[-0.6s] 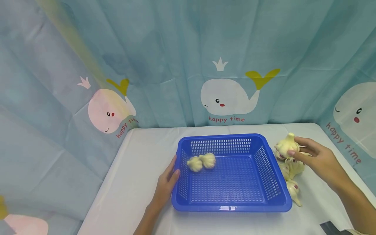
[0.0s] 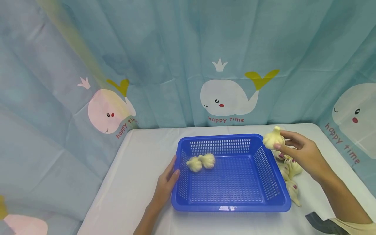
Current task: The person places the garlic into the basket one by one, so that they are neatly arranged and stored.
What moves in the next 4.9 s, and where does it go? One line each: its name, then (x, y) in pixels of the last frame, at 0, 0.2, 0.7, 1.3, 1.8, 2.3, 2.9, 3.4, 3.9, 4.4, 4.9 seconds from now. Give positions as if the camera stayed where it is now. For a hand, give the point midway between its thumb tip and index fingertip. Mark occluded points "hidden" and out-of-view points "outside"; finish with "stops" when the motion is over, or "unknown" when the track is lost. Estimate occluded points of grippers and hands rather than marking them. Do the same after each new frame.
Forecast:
white garlic bulb: (274, 140) (271, 138) (263, 133) (255, 129) (243, 130) (236, 134) (228, 140) (226, 145) (224, 150) (223, 154) (223, 158)
right hand: (277, 139) (274, 138) (265, 131) (256, 127) (243, 128) (235, 133) (227, 139) (224, 144) (222, 150) (221, 154) (220, 158)

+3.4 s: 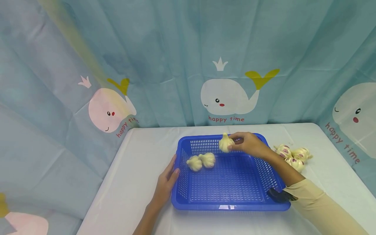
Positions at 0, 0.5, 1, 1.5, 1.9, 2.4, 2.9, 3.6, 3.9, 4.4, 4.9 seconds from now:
white garlic bulb: (226, 144) (224, 150) (223, 154) (223, 157) stops
right hand: (225, 144) (222, 149) (221, 153) (220, 158) (220, 159) (220, 157) (223, 149) (235, 143) (242, 144) (259, 150) (275, 155)

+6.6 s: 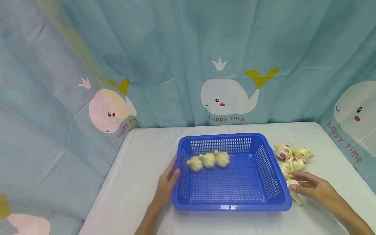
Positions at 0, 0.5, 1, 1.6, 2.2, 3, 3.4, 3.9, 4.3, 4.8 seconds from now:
purple-streaked garlic bulb: (293, 189) (293, 188) (294, 187) (301, 177) (302, 168) (302, 161) (299, 160) (289, 152) (284, 146) (277, 140)
right hand: (290, 180) (288, 183) (290, 181) (298, 175) (302, 163) (298, 159) (297, 158) (290, 151) (285, 145) (279, 139)

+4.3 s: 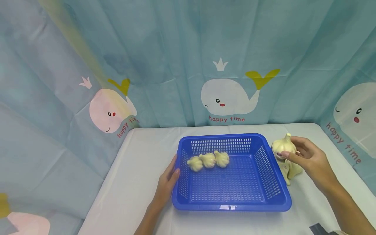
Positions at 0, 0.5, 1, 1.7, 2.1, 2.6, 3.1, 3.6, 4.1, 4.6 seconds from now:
purple-streaked garlic bulb: (284, 147) (277, 141) (270, 135) (261, 129) (255, 128) (245, 130) (240, 132) (237, 138) (235, 144) (235, 147)
right hand: (285, 146) (279, 140) (272, 135) (262, 128) (257, 127) (246, 129) (240, 132) (235, 137) (234, 143) (234, 146)

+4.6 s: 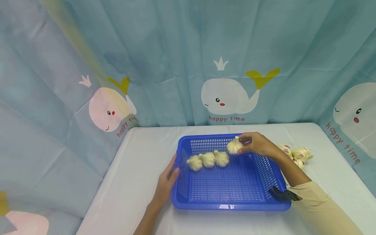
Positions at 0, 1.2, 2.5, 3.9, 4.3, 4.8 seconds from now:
purple-streaked garlic bulb: (235, 147) (236, 154) stops
right hand: (234, 146) (236, 154) (238, 144) (291, 141) (305, 144) (307, 147)

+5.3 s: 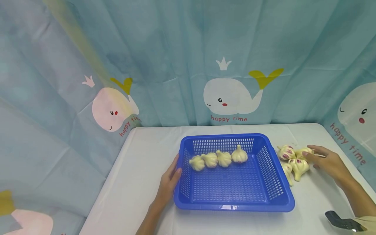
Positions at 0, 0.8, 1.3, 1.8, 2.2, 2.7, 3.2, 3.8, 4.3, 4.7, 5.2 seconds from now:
purple-streaked garlic bulb: (305, 153) (311, 156) (317, 157) (315, 152) (312, 150) (304, 145) (296, 139) (283, 132) (271, 130) (262, 130) (251, 130)
right hand: (308, 151) (312, 154) (318, 155) (317, 151) (313, 148) (302, 143) (296, 138) (284, 132) (272, 129) (262, 128) (250, 129)

